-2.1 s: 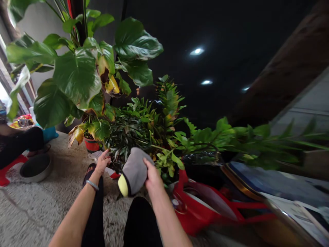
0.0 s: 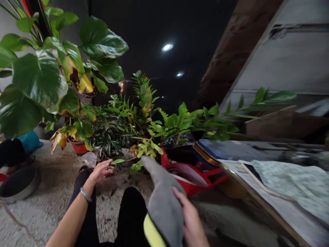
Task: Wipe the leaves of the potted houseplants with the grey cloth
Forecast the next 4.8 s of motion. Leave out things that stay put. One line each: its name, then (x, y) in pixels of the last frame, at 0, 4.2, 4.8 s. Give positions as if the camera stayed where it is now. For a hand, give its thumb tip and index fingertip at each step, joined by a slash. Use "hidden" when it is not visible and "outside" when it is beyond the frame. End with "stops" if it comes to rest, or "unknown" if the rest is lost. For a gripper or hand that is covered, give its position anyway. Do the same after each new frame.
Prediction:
grey cloth with yellow underside: (164, 206) (113, 179) (130, 144)
right hand: (168, 187)/(165, 187) (116, 164)/(118, 162) (123, 155)/(126, 152)

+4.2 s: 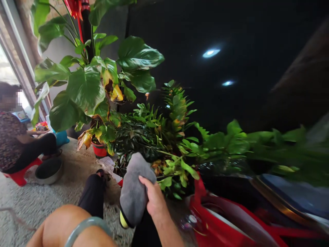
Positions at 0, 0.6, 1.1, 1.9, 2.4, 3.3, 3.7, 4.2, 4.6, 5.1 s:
grey cloth with yellow underside: (135, 189) (157, 157) (131, 161) (109, 188) (108, 174) (101, 143) (107, 153) (116, 163) (123, 170) (146, 154)
right hand: (141, 175)/(141, 174) (148, 167)/(152, 165) (128, 163)/(129, 160) (135, 164)/(135, 166) (136, 159)/(137, 159) (139, 163)/(137, 162) (138, 162)/(137, 161) (140, 163)/(140, 163) (138, 167)/(139, 167) (139, 167)/(138, 168)

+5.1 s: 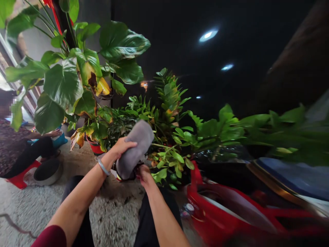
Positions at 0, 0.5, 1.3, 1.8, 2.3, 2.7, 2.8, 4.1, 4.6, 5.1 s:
grey cloth with yellow underside: (134, 149) (138, 157) (146, 170) (135, 163) (137, 169) (128, 188) (128, 183) (135, 139) (135, 167) (127, 178)
right hand: (132, 161)/(131, 162) (137, 166)/(137, 167) (176, 162)/(163, 161) (157, 162)/(159, 164) unknown

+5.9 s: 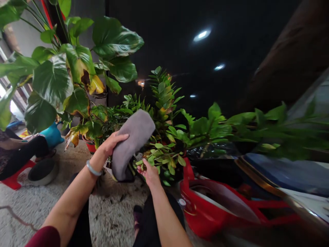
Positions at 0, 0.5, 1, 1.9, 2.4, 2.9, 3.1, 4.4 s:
grey cloth with yellow underside: (131, 142) (122, 182) (119, 183) (120, 177) (120, 173) (130, 192) (130, 140) hidden
left hand: (131, 138)/(132, 135) (122, 176)/(126, 172) (122, 176)/(125, 173) unknown

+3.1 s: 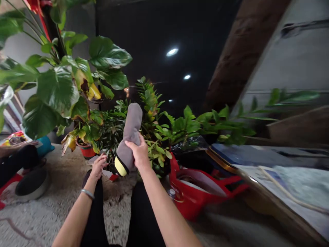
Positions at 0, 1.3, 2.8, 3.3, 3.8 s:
grey cloth with yellow underside: (130, 139) hidden (136, 153) (115, 180) (113, 180)
left hand: (106, 159)/(106, 158) (108, 159)/(111, 154) (94, 154)/(91, 148) (101, 154)/(100, 146) (95, 147)/(100, 147)

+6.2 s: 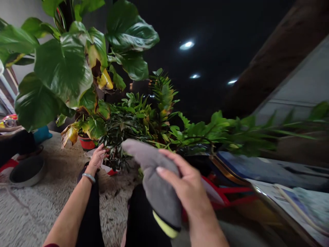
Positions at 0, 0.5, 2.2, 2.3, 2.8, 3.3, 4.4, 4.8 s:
grey cloth with yellow underside: (157, 184) (148, 209) (183, 237) (197, 241) (161, 230) (152, 211) (164, 190) (221, 233)
left hand: (106, 151)/(105, 144) (110, 153)/(109, 147) (130, 170)/(132, 166) stops
right hand: (152, 165)/(154, 151) (148, 187)/(148, 170) (190, 217)/(186, 200) (203, 221)/(198, 203) (166, 219)/(158, 197) (155, 194)/(153, 181) (169, 175)/(169, 170) (231, 218)/(225, 205)

